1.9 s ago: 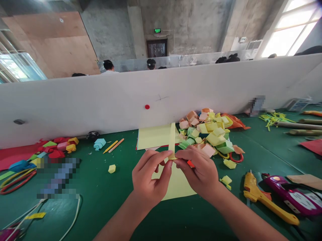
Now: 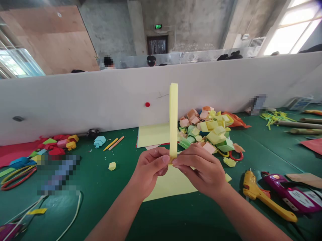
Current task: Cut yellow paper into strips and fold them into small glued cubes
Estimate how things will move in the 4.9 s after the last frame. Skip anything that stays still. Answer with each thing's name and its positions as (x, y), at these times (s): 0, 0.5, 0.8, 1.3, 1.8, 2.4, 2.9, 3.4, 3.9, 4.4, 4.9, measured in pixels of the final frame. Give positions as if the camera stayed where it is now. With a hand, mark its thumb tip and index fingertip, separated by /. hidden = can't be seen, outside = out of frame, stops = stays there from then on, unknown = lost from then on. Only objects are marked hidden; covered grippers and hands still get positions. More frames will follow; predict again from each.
folded yellow paper strip: (174, 124) (157, 126) (151, 129) (144, 134) (153, 130) (152, 146) (163, 151) (164, 148) (173, 159) (169, 151) (170, 150)
left hand: (173, 156)/(170, 164) (169, 158)/(165, 168) (165, 158)/(161, 170) (166, 161)/(166, 170) (171, 160)/(166, 169) (167, 153)/(158, 166) (173, 156)/(164, 169) (174, 155)/(166, 157) (172, 164)/(176, 158) (170, 160)/(172, 156) (168, 159)/(175, 159)
right hand: (179, 161)/(172, 164) (175, 160)/(171, 163) (173, 162)/(170, 163) (174, 160)/(172, 160) (173, 156)/(173, 160) (173, 161)/(173, 165) (175, 160)/(173, 161) (176, 162)/(177, 161) (177, 158)/(178, 156) (175, 156)/(176, 155) (179, 158)/(175, 160)

